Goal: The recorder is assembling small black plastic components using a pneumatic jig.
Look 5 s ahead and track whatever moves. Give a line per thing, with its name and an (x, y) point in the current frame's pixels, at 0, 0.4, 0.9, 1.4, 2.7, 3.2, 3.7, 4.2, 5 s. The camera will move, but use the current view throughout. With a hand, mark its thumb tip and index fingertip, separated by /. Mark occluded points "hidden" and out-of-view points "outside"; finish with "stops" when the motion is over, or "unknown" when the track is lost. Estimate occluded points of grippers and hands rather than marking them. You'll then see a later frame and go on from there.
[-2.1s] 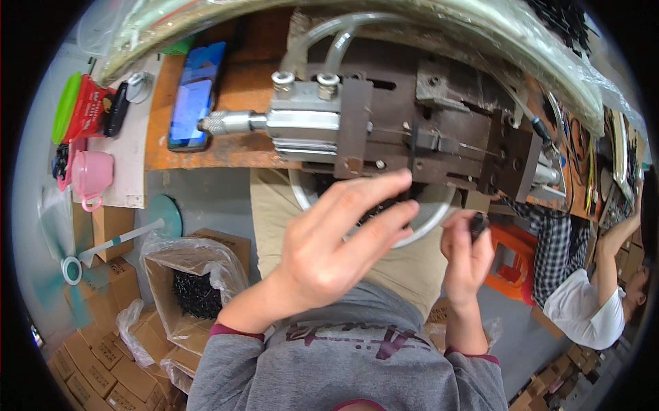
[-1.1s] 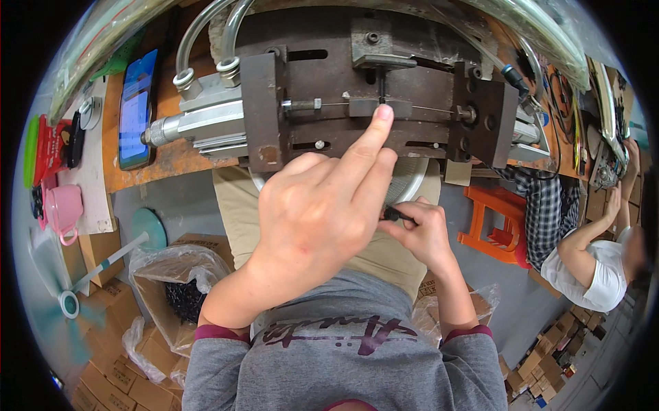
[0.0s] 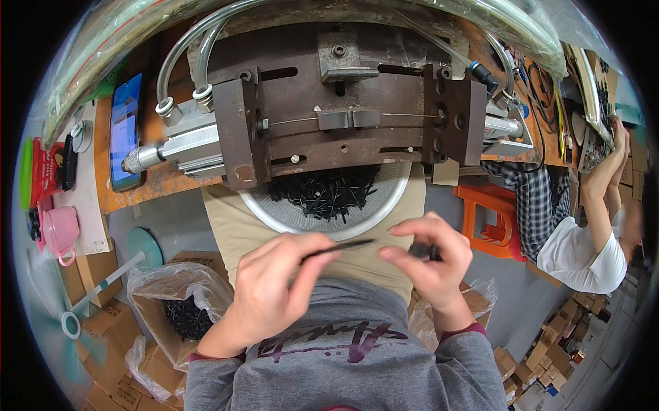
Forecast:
black plastic wand with cap: (338, 248) (308, 242) (233, 265) (350, 255) (340, 320) (331, 340) (323, 361) (326, 357) (325, 353)
black plastic wand with cap: (419, 250) (365, 233) (339, 236) (341, 138) (349, 136) hidden hidden hidden hidden
black plastic wand with cap: (435, 253) (377, 229) (413, 218) (431, 214) (412, 224) (395, 238) (409, 250) (406, 250) (398, 248)
left hand: (326, 259)/(327, 246) (360, 258)/(358, 213) (319, 251)/(314, 217) (339, 199)/(357, 180) (366, 263)/(384, 245) (363, 288)/(384, 272) (357, 304)/(371, 289) (360, 299)/(368, 284) (357, 298)/(365, 284)
right hand: (388, 241)/(392, 228) (366, 245)/(357, 246) (399, 228)/(374, 222) (426, 210)/(394, 215) (408, 219)/(379, 228) (417, 201)/(392, 202) (436, 208)/(401, 208) (439, 211)/(403, 214) (414, 224)/(391, 225)

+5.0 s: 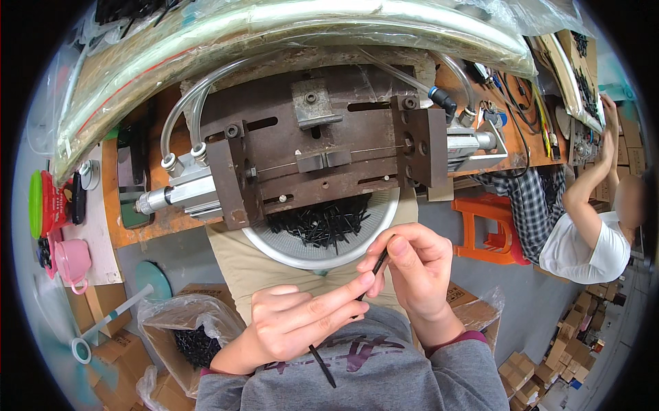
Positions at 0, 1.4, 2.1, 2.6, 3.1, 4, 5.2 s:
black plastic wand with cap: (322, 365) (368, 251) (378, 260) hidden hidden hidden hidden
black plastic wand with cap: (376, 267) (325, 157) hidden hidden hidden hidden hidden
left hand: (350, 315)/(354, 302) (355, 258)/(355, 221) (352, 290)/(367, 300) (365, 337)/(367, 338) unknown
right hand: (390, 244)/(370, 248) (389, 249)/(388, 233) (395, 243)/(377, 239) (566, 157)/(556, 148) (509, 210)/(494, 206) (406, 250)/(395, 244) (371, 250)/(364, 225)

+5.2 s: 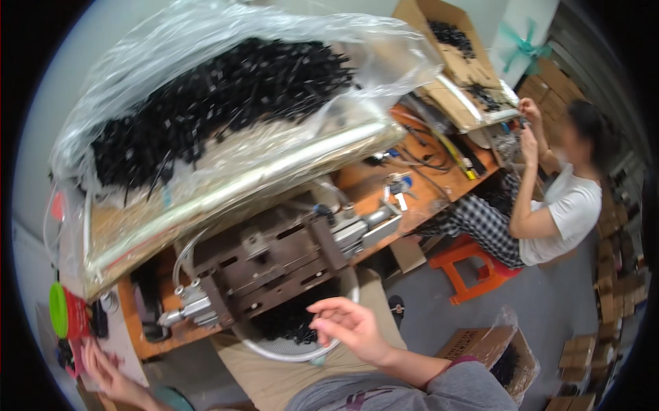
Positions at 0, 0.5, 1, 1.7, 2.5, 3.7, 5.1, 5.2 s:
black plastic wand with cap: hidden (305, 351) (317, 347) (323, 340) (314, 343) (346, 324) (329, 319) (329, 318)
left hand: (101, 347)/(92, 336) (313, 376)/(312, 365) (316, 369)/(320, 358) (318, 370)/(323, 363) (311, 367)/(313, 356) (347, 352)/(343, 339) (326, 348)/(332, 329) (327, 348)/(332, 329)
right hand: (323, 324)/(314, 309) (313, 317)/(300, 318) (319, 310)/(310, 321) (327, 306)/(315, 315) (319, 308)/(306, 316) (469, 163)/(483, 158) (464, 164)/(478, 154) (464, 164)/(478, 153)

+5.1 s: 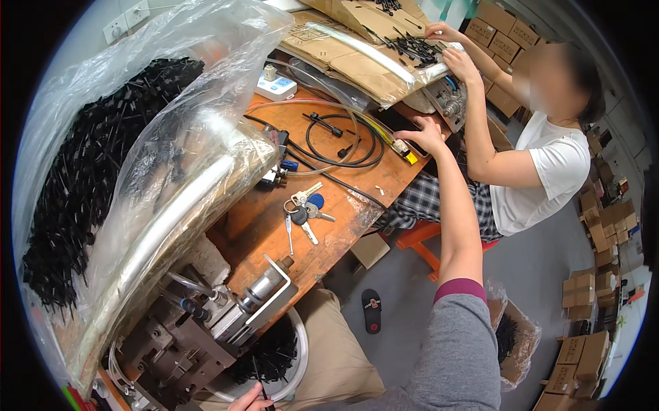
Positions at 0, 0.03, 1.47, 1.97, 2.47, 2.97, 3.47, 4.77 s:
black plastic wand with cap: (261, 382) (261, 381) (255, 383) (253, 384) (264, 400) (270, 405) (271, 409) (257, 410)
left hand: (270, 408)/(263, 396) (270, 408)/(264, 396) (261, 409)/(260, 398) outside/(258, 399) outside outside outside outside
right hand: (396, 138)/(413, 119) (396, 137)/(413, 118) (408, 141)/(424, 128) (384, 252)/(390, 243) (288, 366)/(274, 352) (265, 378)/(252, 378) (263, 385)/(256, 385) (241, 383)/(242, 386)

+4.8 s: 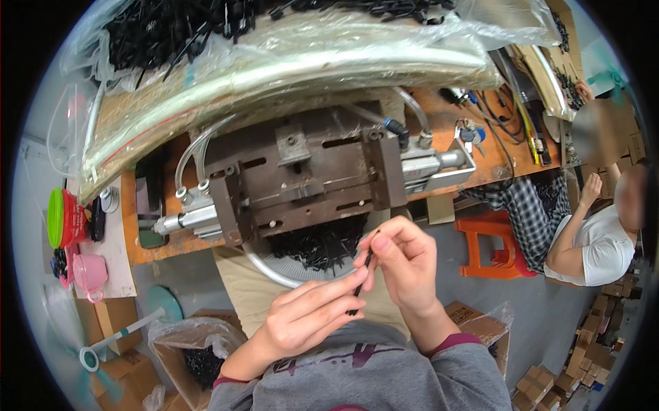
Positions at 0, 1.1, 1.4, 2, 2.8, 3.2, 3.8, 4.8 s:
black plastic wand with cap: (361, 279) (329, 227) (308, 190) hidden hidden hidden hidden hidden
left hand: (356, 315)/(354, 297) (328, 279)/(321, 262) (318, 243)/(313, 228) (310, 239)/(303, 228) (310, 288)/(310, 277) (304, 272)/(306, 260) (322, 275)/(327, 249) (336, 288)/(346, 264)
right hand: (378, 238)/(366, 245) (352, 243)/(342, 240) (349, 266)/(341, 260) (326, 272)/(321, 268) (359, 285)/(360, 281) (378, 277)/(380, 272) (400, 254)/(404, 249) (506, 219)/(527, 219)

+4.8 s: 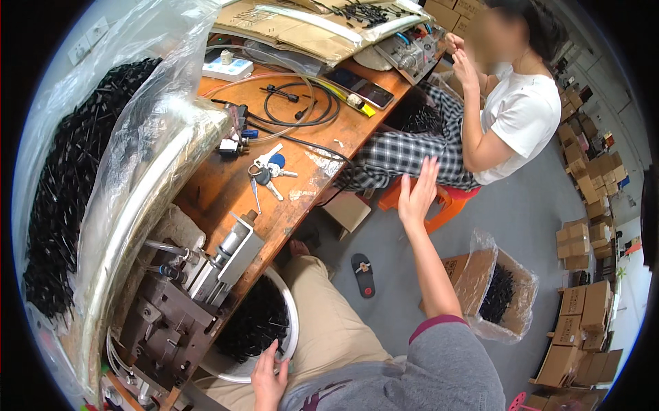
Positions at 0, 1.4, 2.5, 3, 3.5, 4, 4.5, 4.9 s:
left hand: (289, 362)/(278, 343) (277, 359)/(264, 343) (286, 368)/(282, 362) (290, 363)/(284, 358) (284, 368)/(274, 363) (283, 371)/(274, 367) (290, 371)/(280, 365) (285, 371)/(274, 357)
right hand: (397, 183)/(417, 163) (328, 267)/(327, 251) (411, 154)/(428, 139) (340, 226)/(344, 215) (202, 289)/(178, 264) (103, 259)/(61, 255) (138, 253)/(117, 253) (317, 268)/(319, 246)

